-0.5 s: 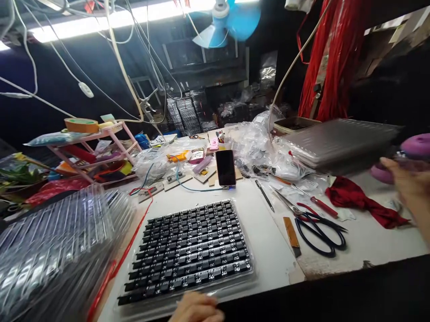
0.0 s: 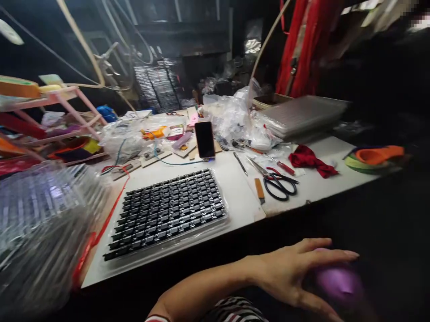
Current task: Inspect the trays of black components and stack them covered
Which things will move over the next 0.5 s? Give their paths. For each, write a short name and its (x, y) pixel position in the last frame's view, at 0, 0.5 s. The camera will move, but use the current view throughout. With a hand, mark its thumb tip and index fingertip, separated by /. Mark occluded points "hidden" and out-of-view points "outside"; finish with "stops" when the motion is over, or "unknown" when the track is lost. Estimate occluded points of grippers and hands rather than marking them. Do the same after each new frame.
left hand: outside/(359, 253) outside/(308, 261)

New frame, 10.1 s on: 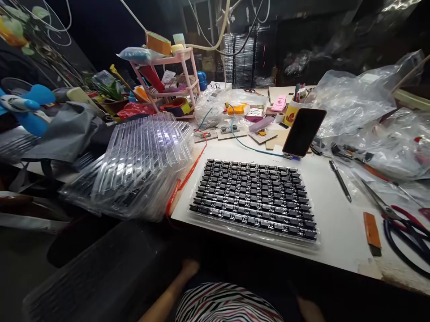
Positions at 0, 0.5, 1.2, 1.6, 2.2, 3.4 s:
orange-handled flat knife: (372, 233) (372, 233) (372, 233) (374, 223) (284, 179) (319, 174)

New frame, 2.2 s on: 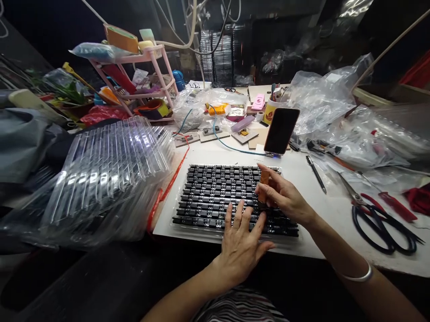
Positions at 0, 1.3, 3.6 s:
orange-handled flat knife: (264, 182) (296, 174) (321, 201)
left hand: (272, 241)/(266, 214) (262, 243)/(258, 213) (179, 171)/(180, 167)
right hand: (260, 184)/(257, 164) (290, 176)/(298, 153) (298, 197)/(297, 194)

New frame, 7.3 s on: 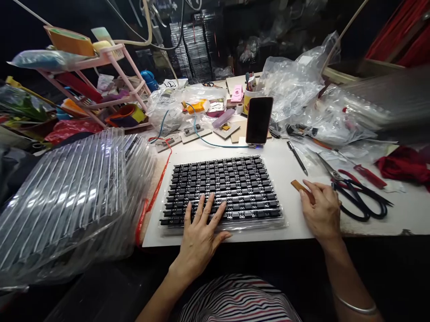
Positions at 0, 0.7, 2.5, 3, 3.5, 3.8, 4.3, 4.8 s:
clear ribbed plastic tray cover: (67, 191) (67, 191) (140, 132) (228, 195) (225, 193) (219, 192) (215, 196) (250, 247)
tray of black components: (222, 191) (223, 191) (218, 203) (218, 203) (218, 203) (215, 200) (216, 211) (282, 289)
orange-handled flat knife: (302, 191) (313, 195) stops
left hand: (227, 230)/(227, 203) (185, 224)/(169, 201) (126, 216)/(129, 192) (159, 206)/(164, 203) (171, 183)/(173, 177) (172, 186)/(171, 181) (173, 188)/(171, 185) (216, 202)/(210, 186)
right hand: (304, 191)/(303, 181) (279, 207)/(278, 191) (307, 190)/(302, 175) (284, 194)/(278, 179) (266, 174)/(265, 166) (265, 175)/(265, 166) (265, 179)/(266, 170) (351, 301)/(356, 265)

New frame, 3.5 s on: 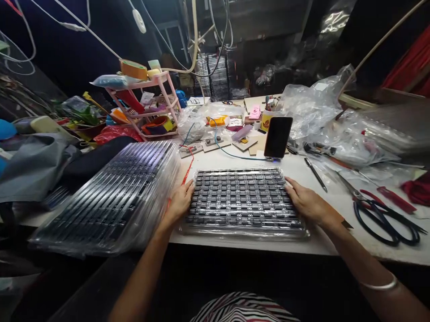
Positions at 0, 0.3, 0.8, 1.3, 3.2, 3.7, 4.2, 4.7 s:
clear ribbed plastic tray cover: (243, 200) (239, 199) (236, 204) (281, 263) outside hidden hidden hidden
tray of black components: (243, 203) (242, 201) (244, 210) (312, 287) outside hidden hidden hidden
covered tray of black components: (111, 195) (111, 195) (111, 195) (111, 195) (111, 195) (111, 195) (111, 195) (103, 206)
left hand: (196, 185)/(196, 180) (196, 188)/(194, 184) (198, 190)/(194, 187) (239, 206)/(231, 191) unknown
right hand: (286, 185)/(284, 178) (285, 187)/(284, 179) (286, 190)/(285, 183) outside/(388, 291) outside unknown

